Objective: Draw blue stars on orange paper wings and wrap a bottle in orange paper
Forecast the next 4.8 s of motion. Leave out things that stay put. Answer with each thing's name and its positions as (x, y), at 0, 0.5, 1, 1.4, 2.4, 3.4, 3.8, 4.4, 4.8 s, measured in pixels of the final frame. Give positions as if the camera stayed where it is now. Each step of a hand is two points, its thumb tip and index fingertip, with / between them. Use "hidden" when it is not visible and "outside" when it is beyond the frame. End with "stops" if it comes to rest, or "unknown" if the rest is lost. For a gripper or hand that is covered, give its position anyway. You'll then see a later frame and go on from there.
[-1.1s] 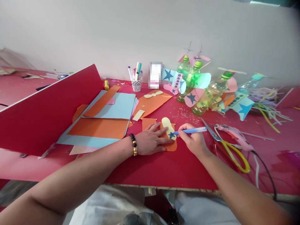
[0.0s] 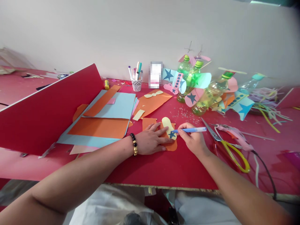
blue marker pen: (189, 130) (190, 130) (189, 131) (189, 130) (191, 131) (187, 132) (187, 120) (189, 120) (185, 121)
pale yellow paper wing: (169, 128) (169, 128) (169, 128) (169, 128) (169, 127) (167, 129) (165, 125) (166, 126) (162, 129)
left hand: (167, 149)/(173, 141) (167, 149)/(174, 141) (166, 149)/(173, 141) (166, 149)/(173, 141) (166, 148)/(174, 141) (161, 123)/(164, 118) (158, 119)/(156, 121) (161, 122)/(156, 119) (163, 123)/(157, 121)
right hand: (179, 130)/(179, 132) (180, 130)/(180, 132) (179, 130)/(179, 133) (180, 130)/(180, 132) (183, 126)/(181, 124) (177, 133)/(178, 126) (176, 124)/(176, 116) (177, 124)/(177, 116) (174, 126)/(174, 116)

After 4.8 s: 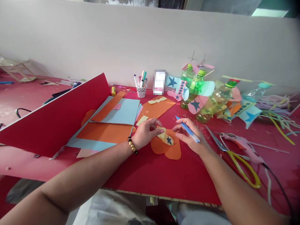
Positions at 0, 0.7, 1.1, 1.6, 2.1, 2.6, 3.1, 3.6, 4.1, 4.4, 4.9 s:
blue marker pen: (188, 129) (181, 130) (180, 131) (178, 129) (178, 127) (185, 131) (185, 134) (187, 130) (183, 131) (183, 134) (179, 140)
pale yellow paper wing: (165, 136) (169, 132) (172, 132) (170, 134) stops
orange paper wing: (172, 148) (172, 148) (172, 148) (172, 148) (179, 149) (179, 144) (180, 143) (179, 133) (180, 126) stops
left hand: (165, 131)/(160, 128) (167, 133)/(164, 132) (163, 134)/(169, 132) (162, 142)/(167, 144) (167, 150)/(173, 146) (167, 150)/(174, 144) (167, 150)/(174, 143) (167, 150)/(173, 143) (168, 150)/(172, 137) (168, 150)/(170, 138) (168, 150)/(172, 140)
right hand: (176, 133)/(177, 124) (173, 135)/(173, 123) (175, 135)/(172, 124) (174, 134)/(171, 123) (173, 132)/(172, 121) (177, 136)/(180, 125) (178, 138)/(180, 128) (184, 131)/(184, 124) (180, 132)/(180, 128) (177, 133)/(178, 130) (178, 138)/(175, 137)

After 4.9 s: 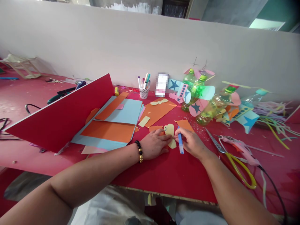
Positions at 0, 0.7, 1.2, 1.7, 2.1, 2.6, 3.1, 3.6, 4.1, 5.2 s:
blue marker pen: (180, 141) (183, 140) (190, 138) (189, 140) (188, 140) (187, 140) (189, 140) (187, 139) stops
left hand: (169, 150)/(173, 141) (168, 151)/(172, 142) (168, 154)/(175, 147) stops

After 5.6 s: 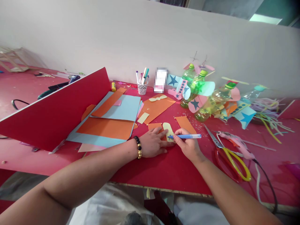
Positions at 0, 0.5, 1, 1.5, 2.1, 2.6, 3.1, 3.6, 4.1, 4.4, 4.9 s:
right hand: (175, 135)/(176, 138) (175, 135)/(176, 138) (179, 133)/(181, 137) (180, 134)/(181, 137) (177, 136)/(179, 140) (180, 133)/(182, 137) (176, 135)/(177, 138) (174, 136)/(175, 138) (179, 136)/(181, 140) stops

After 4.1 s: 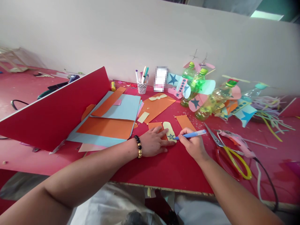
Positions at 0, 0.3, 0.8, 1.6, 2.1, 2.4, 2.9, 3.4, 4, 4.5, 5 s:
right hand: (180, 135)/(182, 139) (180, 136)/(183, 140) (180, 135)/(182, 138) (181, 136)/(183, 139) (181, 135)/(183, 139) (180, 133)/(180, 136) (178, 133)/(178, 136) (178, 133)/(179, 136) (178, 133)/(179, 137) (179, 133)/(180, 136) (182, 131)/(182, 133)

